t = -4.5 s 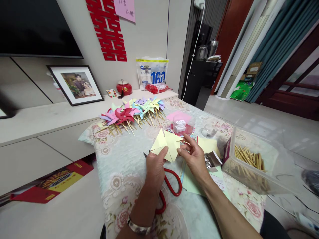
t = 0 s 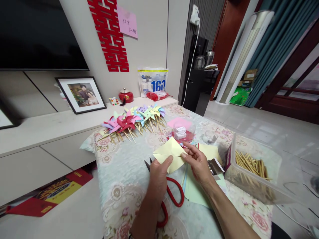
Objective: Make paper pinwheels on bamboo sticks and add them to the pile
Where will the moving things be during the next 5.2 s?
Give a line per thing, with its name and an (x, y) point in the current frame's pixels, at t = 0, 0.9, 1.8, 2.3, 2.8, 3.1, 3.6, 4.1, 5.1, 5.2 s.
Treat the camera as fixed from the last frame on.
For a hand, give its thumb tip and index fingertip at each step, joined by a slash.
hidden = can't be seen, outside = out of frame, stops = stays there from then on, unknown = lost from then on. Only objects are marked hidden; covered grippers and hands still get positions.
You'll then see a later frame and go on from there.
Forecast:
left hand: (174, 155)/(170, 145) (169, 150)/(178, 153) (171, 154)/(167, 149) (171, 155)/(169, 151) (174, 156)/(173, 151) (175, 155)/(174, 152) (174, 156)/(171, 151) (173, 156)/(171, 151) (176, 157)/(173, 152) (176, 157)/(173, 152)
right hand: (182, 154)/(183, 143) (183, 157)/(179, 158) (174, 166)/(171, 168) (174, 163)/(174, 166) (175, 160)/(178, 164) (176, 160)/(178, 164) (175, 163)/(174, 166) (177, 160)/(177, 164) (180, 159)/(180, 163) (180, 160)/(180, 163)

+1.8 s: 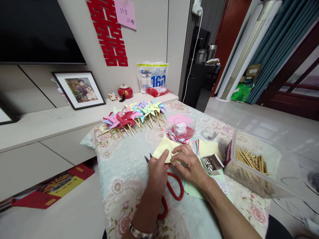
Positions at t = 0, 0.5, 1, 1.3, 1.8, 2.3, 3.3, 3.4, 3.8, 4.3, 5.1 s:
pale yellow paper pinwheel: (168, 149) (169, 149) (171, 149) (170, 150) (170, 151) (170, 149) (171, 151) (172, 151) (171, 151) (172, 150) (181, 163)
left hand: (171, 149)/(167, 145) (172, 150)/(169, 146) (174, 151)/(173, 147) (175, 151)/(174, 147) (174, 151)/(172, 147) (173, 151)/(172, 146) (176, 152)/(173, 148) (176, 152)/(173, 147) (177, 153)/(173, 148) (176, 154)/(171, 149) (182, 166)/(179, 157)
right hand: (174, 161)/(171, 163) (174, 158)/(174, 161) (175, 156)/(178, 160) (177, 156)/(178, 159) (175, 159)/(174, 161) (178, 155)/(177, 159) (180, 155)/(180, 158) (180, 155)/(180, 158) (180, 155)/(180, 158) (181, 153)/(181, 154) (182, 166)/(180, 142)

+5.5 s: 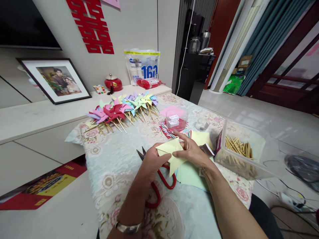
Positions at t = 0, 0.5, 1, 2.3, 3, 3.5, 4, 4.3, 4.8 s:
pale yellow paper pinwheel: (172, 153) (171, 150) (162, 147) (161, 149) (164, 146) (165, 147) (165, 146) (168, 151) (172, 158)
left hand: (173, 155)/(169, 146) (174, 151)/(171, 142) (163, 146)/(160, 139) (166, 148)/(163, 141) (170, 148)/(165, 141) (170, 149)/(165, 142) (170, 149)/(165, 142) (170, 153)/(167, 143) (174, 162)/(170, 149)
right hand: (174, 155)/(173, 131) (172, 150)/(174, 130) (174, 148)/(172, 144) (169, 155)/(169, 157) (171, 151)/(172, 153) (172, 151)/(173, 154) (171, 151)/(172, 154) (179, 140)/(178, 132) (174, 158)/(171, 134)

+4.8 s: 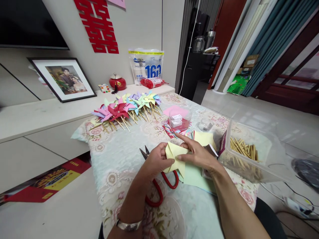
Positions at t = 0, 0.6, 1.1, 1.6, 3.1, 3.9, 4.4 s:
pale yellow paper pinwheel: (175, 157) (176, 158) (176, 153) (174, 145) (165, 145) (167, 147) (167, 147)
left hand: (177, 161)/(173, 148) (177, 165)/(177, 151) (172, 148)/(174, 144) (178, 148)/(176, 144) (169, 145)/(167, 141) (171, 149)/(170, 145) (172, 150)/(171, 147)
right hand: (177, 157)/(174, 134) (180, 162)/(170, 137) (179, 155)/(174, 131) (175, 145)/(180, 126) (172, 150)/(173, 151) stops

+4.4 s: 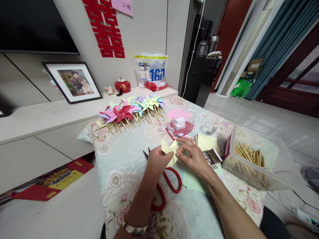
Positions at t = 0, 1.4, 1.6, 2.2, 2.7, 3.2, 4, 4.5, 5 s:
pale yellow paper pinwheel: (170, 150) (173, 152) (175, 157) (177, 162) (178, 160) (176, 148) (175, 151) (169, 150) (168, 149)
left hand: (175, 153)/(174, 149) (176, 154)/(175, 152) (179, 159)/(180, 156) (179, 166)/(182, 163) (180, 160)/(179, 157) (181, 152)/(179, 148) (178, 153)/(177, 149) (172, 149)/(172, 145) (170, 149)/(169, 147)
right hand: (177, 154)/(177, 157) (181, 148)/(182, 148) (183, 147)/(181, 135) (181, 164)/(172, 146) (182, 161)/(173, 141) (179, 150)/(180, 133) (176, 152)/(176, 138) (179, 149)/(176, 140) (181, 157)/(176, 152)

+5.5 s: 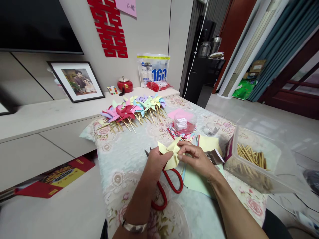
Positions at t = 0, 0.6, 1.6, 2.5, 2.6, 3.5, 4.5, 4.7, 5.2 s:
pale yellow paper pinwheel: (171, 152) (171, 153) (172, 152) (172, 148) (171, 148) stops
small silver thumbtack: hidden hidden hidden hidden hidden (184, 147) (173, 148) stops
left hand: (176, 152)/(174, 151) (176, 154)/(175, 153) (176, 153)/(175, 151) (175, 149)/(173, 146) (174, 149)/(173, 146) (172, 147)/(171, 144) (176, 147)/(174, 143) stops
right hand: (178, 156)/(178, 159) (179, 155)/(180, 158) (184, 149)/(183, 149) (215, 160)/(209, 161) (214, 159)/(208, 160) (187, 146)/(187, 148) (174, 148)/(174, 151) stops

